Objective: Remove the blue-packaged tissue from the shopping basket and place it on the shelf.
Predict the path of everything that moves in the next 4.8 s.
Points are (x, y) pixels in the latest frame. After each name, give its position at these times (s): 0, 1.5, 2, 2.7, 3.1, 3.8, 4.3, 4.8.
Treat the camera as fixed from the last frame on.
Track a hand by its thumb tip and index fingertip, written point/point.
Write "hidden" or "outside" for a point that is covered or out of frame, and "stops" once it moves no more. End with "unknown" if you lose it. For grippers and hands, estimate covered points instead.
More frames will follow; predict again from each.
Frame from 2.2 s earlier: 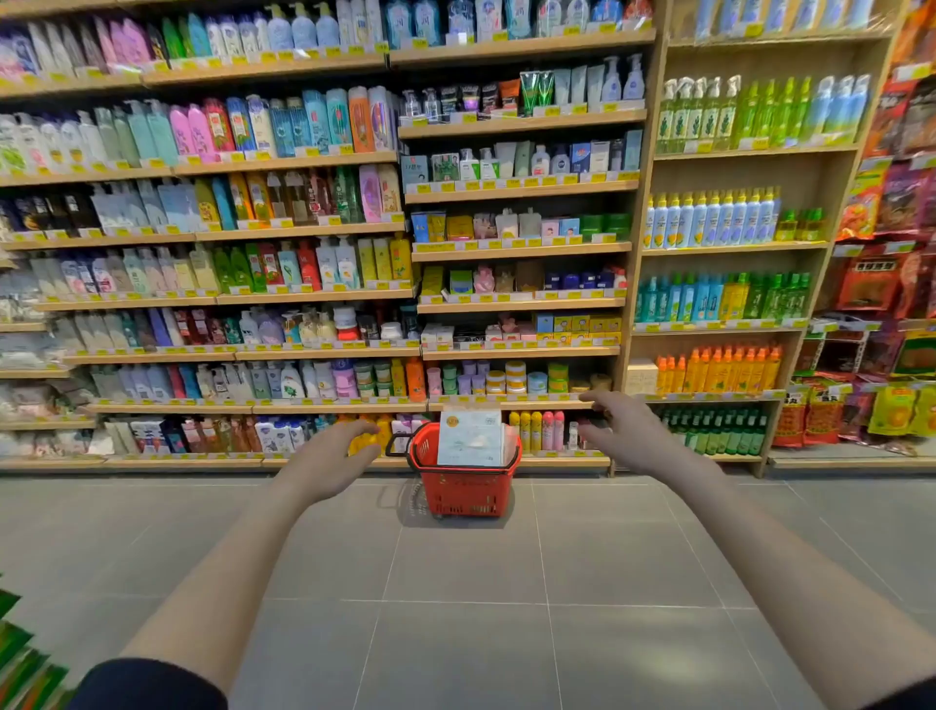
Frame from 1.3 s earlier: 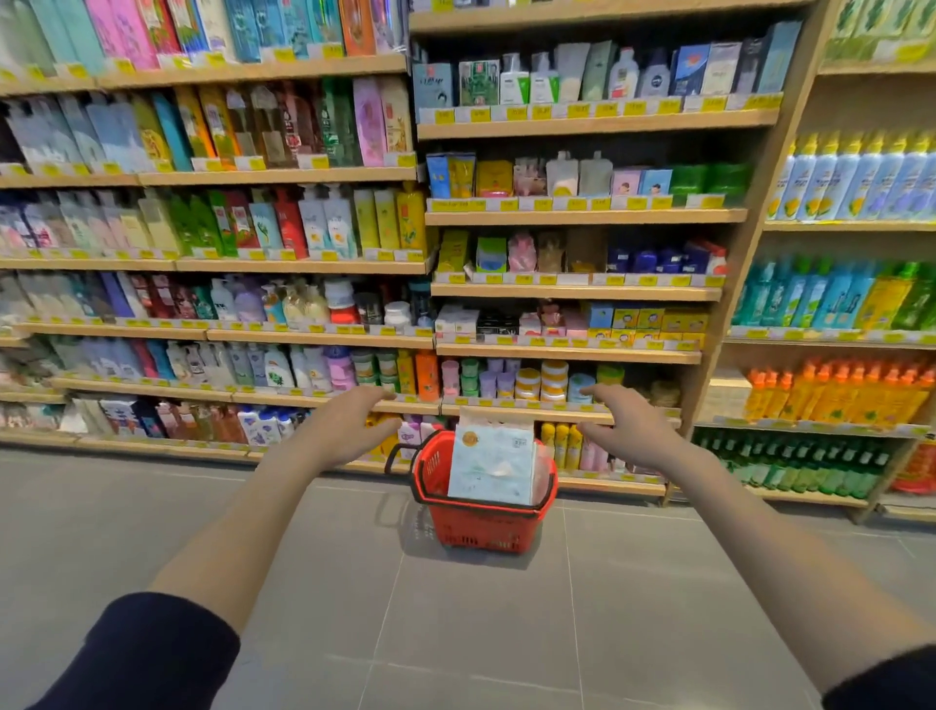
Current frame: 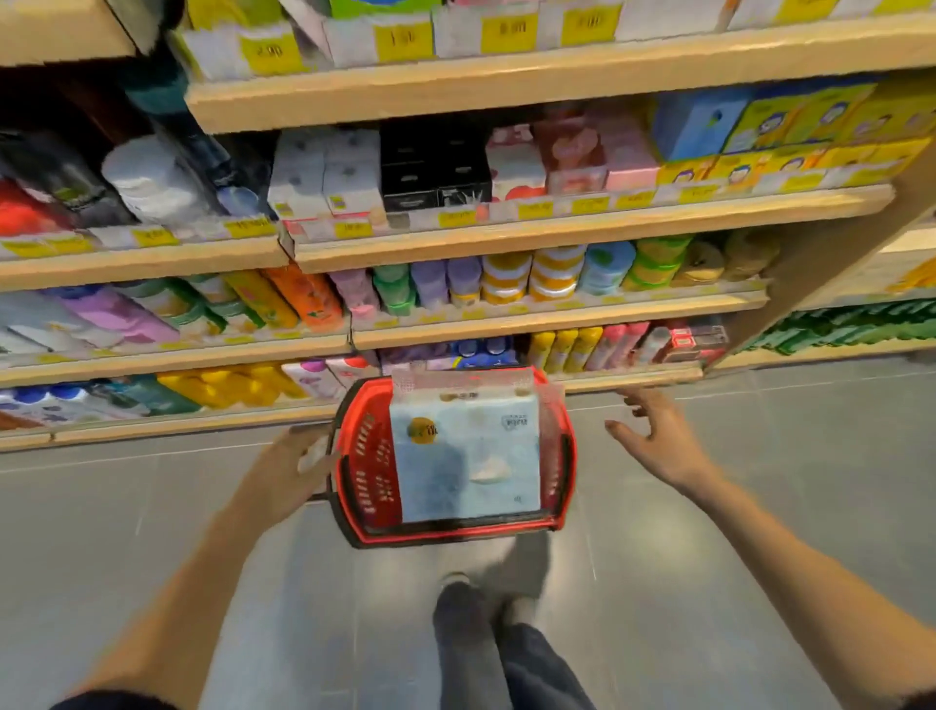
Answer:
red shopping basket: (450, 461) (449, 484) (410, 456) outside outside outside outside hidden
light blue tissue pack: (467, 454) (467, 454) (414, 423) hidden hidden hidden hidden hidden
left hand: (341, 454)/(336, 430) (357, 442)/(332, 411) (205, 461)/(152, 415) unknown
right hand: (609, 425)/(617, 393) (548, 420)/(556, 394) (556, 349)/(562, 301) outside outside unknown

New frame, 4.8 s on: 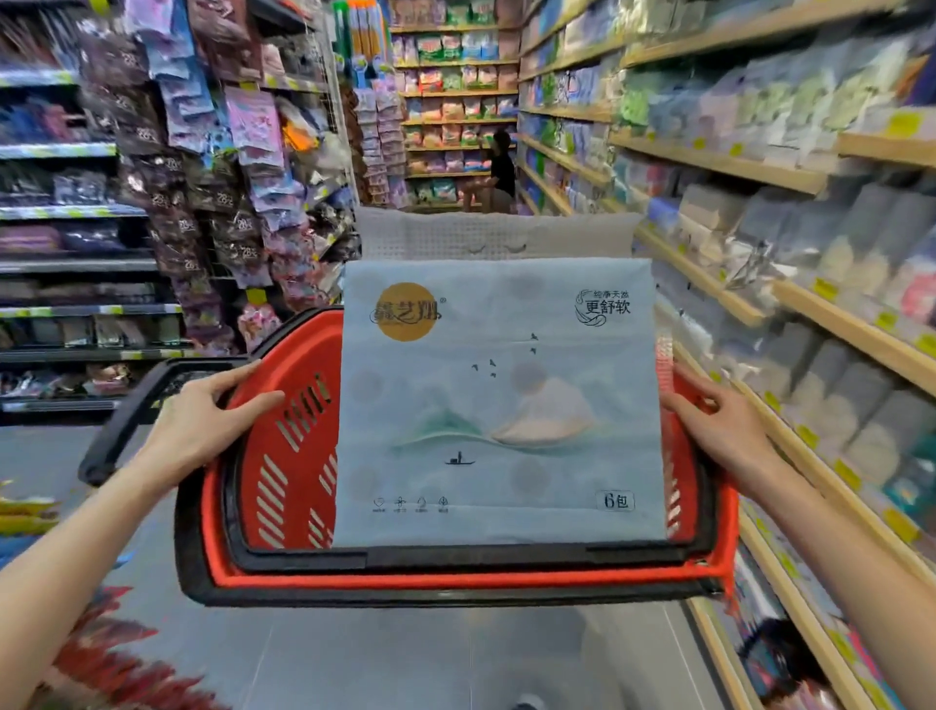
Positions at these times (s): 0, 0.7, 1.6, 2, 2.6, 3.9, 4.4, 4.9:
red shopping basket: (461, 468) (431, 318) (459, 266) (485, 254) (514, 255) (545, 355) (551, 381) (554, 380)
light blue tissue pack: (500, 403) (447, 265) (466, 227) (492, 217) (516, 222) (559, 331) (565, 358) (568, 356)
left hand: (287, 387)/(268, 357) (342, 255)/(328, 245) (404, 216)/(401, 210) (445, 201)/(444, 199) (503, 200)/(511, 198) (556, 307)/(566, 298) (561, 331)/(570, 325) (563, 333)/(571, 327)
right hand: (657, 386)/(669, 357) (524, 256)/(532, 242) (517, 225)/(519, 212) (538, 222)/(544, 218) (539, 238)/(554, 237) (575, 353)/(586, 355) (578, 382)/(589, 382) (584, 372)/(596, 379)

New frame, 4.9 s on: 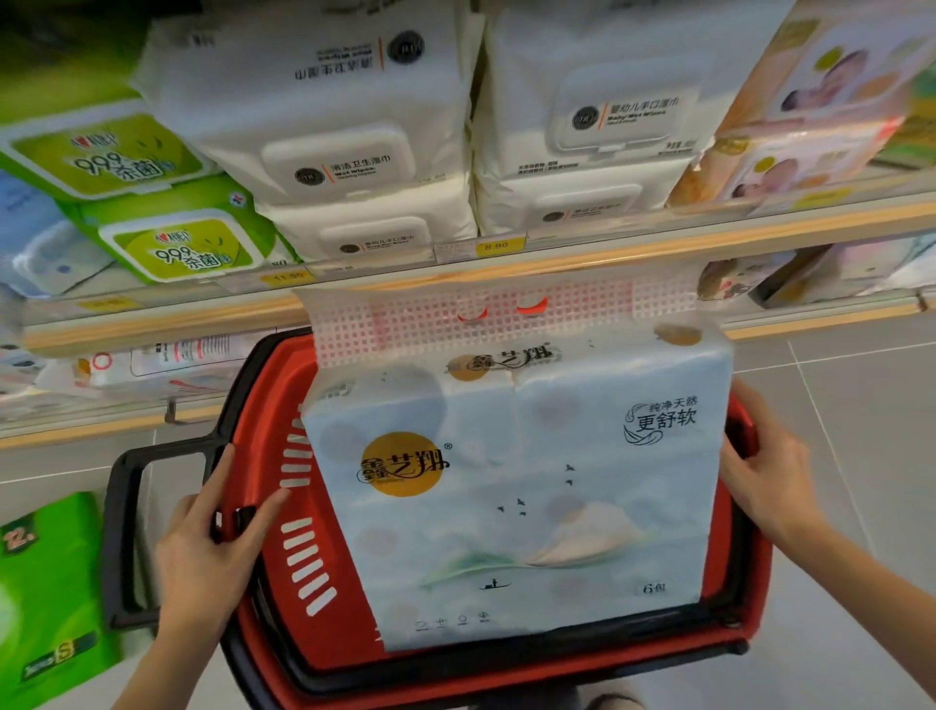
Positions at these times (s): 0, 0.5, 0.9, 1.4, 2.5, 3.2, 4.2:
left hand: (282, 494)/(229, 440) (286, 509)/(231, 449) (317, 578)/(263, 489) (464, 618)/(359, 504) (462, 624)/(304, 483) unknown
right hand: (699, 426)/(708, 374) (707, 444)/(729, 374) (774, 521)/(776, 428) (770, 594)/(774, 461) (672, 558)/(713, 415) unknown

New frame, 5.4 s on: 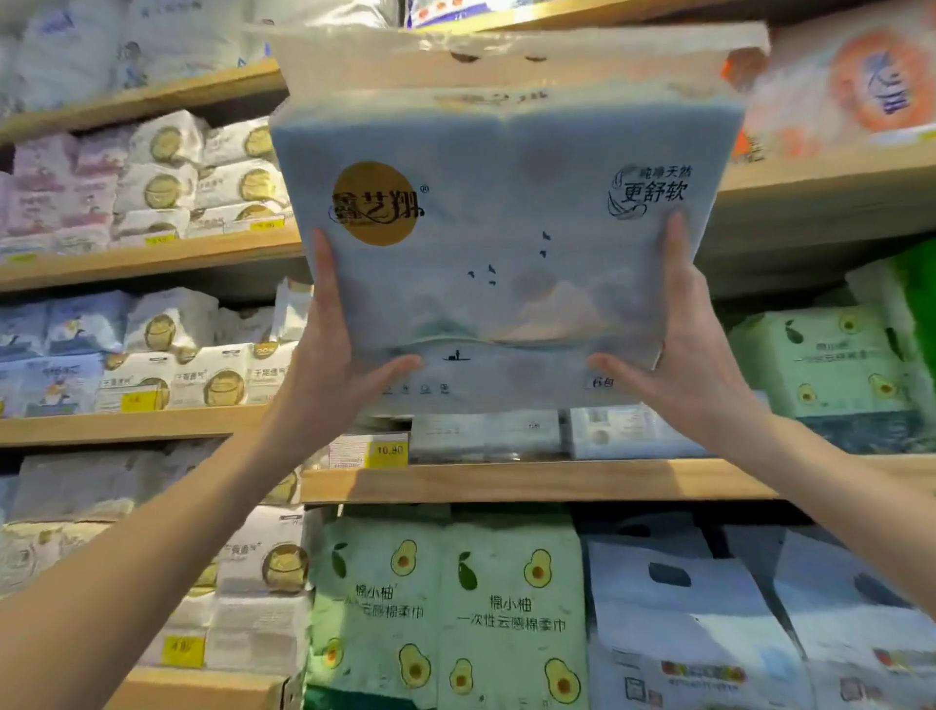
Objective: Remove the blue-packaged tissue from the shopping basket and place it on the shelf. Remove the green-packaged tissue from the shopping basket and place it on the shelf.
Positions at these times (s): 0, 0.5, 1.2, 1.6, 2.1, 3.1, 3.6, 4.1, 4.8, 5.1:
light blue tissue pack: (500, 249) (459, 317) (466, 369) (466, 378) (466, 385) (455, 385) (467, 390) (467, 390) hidden hidden
left hand: (431, 350)/(314, 218) (419, 382)/(341, 289) (423, 416)/(381, 328) (426, 417)/(391, 357) (425, 419)/(398, 352) (416, 397)/(396, 370) (430, 477)/(428, 449) outside unknown
right hand: (594, 356)/(673, 213) (537, 380)/(572, 276) (525, 413)/(548, 315) (523, 413)/(542, 325) (524, 415)/(534, 331) (511, 399)/(541, 351) (651, 504)/(647, 437) outside unknown

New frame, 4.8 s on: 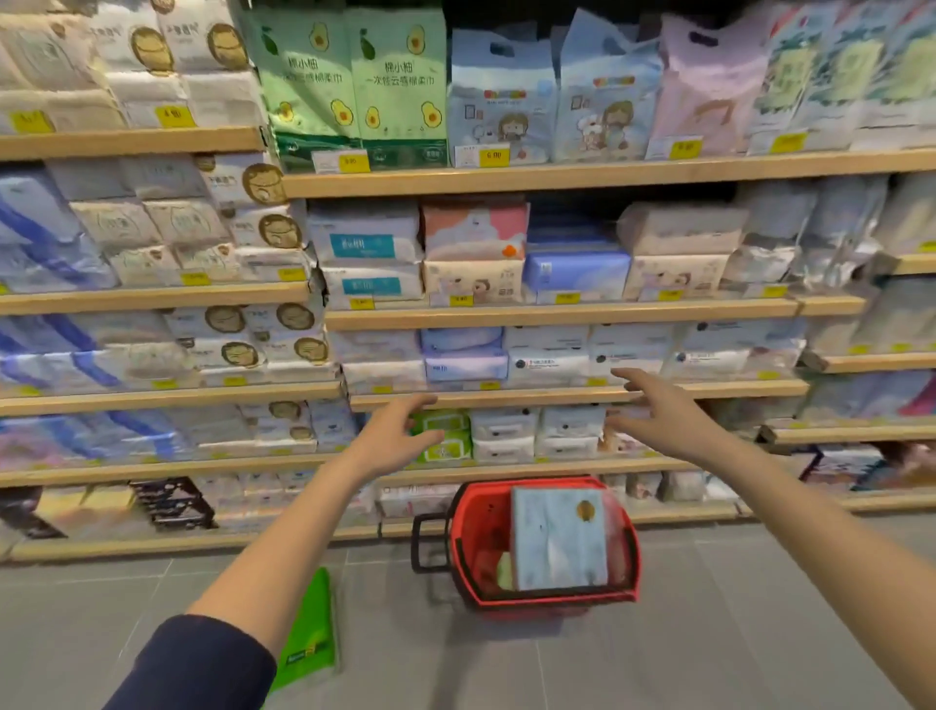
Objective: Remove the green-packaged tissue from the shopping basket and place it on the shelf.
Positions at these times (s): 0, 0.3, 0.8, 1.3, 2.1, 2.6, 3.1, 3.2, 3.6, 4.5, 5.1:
light blue tissue pack: (559, 537) (559, 537) (559, 537) (559, 537) (562, 529) (567, 528) (561, 486) (562, 474) (593, 458) (797, 202) outside
left hand: (447, 427)/(439, 392) (496, 499)/(484, 455) (565, 490)/(552, 448) (556, 460)/(558, 437) (552, 511)/(547, 493) (556, 517)/(559, 491) (548, 478)/(549, 449) (542, 463)/(543, 436) (567, 436)/(568, 406) (714, 216)/(664, 174) outside
right hand: (604, 416)/(611, 366) (648, 491)/(650, 440) (698, 528)/(698, 485) (608, 521)/(622, 504) (578, 563)/(595, 551) (582, 568)/(600, 554) (591, 551)/(612, 537) (592, 540)/(613, 521) (621, 492)/(655, 462) (825, 272)/(878, 204) outside

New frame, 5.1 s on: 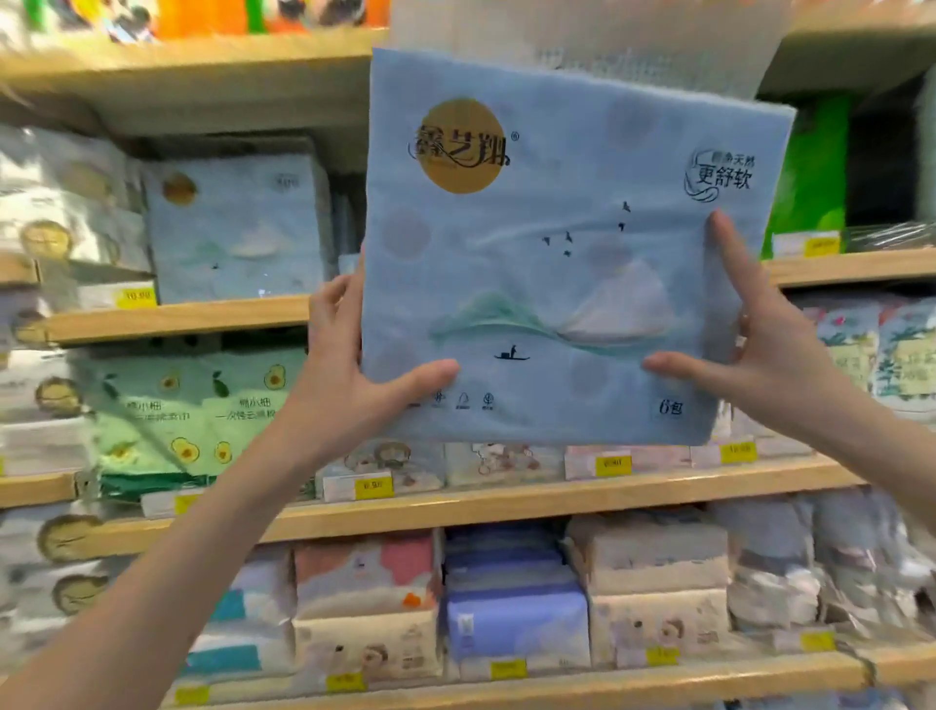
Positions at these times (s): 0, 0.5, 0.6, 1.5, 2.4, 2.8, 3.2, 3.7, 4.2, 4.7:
light blue tissue pack: (559, 256) (383, 74) (373, 80) (388, 179) (396, 216) (394, 216) (391, 214) (379, 206) stops
left hand: (452, 371)/(400, 261) (347, 179)/(218, 52) (344, 180)/(214, 63) (353, 240)/(291, 127) (357, 258)/(321, 173) (359, 258)/(322, 175) (349, 251)/(317, 181) (321, 248)/(295, 213) (300, 390)/(303, 343) outside/(333, 625)
right hand: (653, 360)/(713, 195) (485, 164)/(523, 15) (476, 163)/(503, 19) (452, 231)/(475, 130) (456, 250)/(465, 158) (456, 251)/(465, 161) (455, 251)/(468, 170) (456, 244)/(476, 201) (537, 382)/(546, 320) outside/(582, 641)

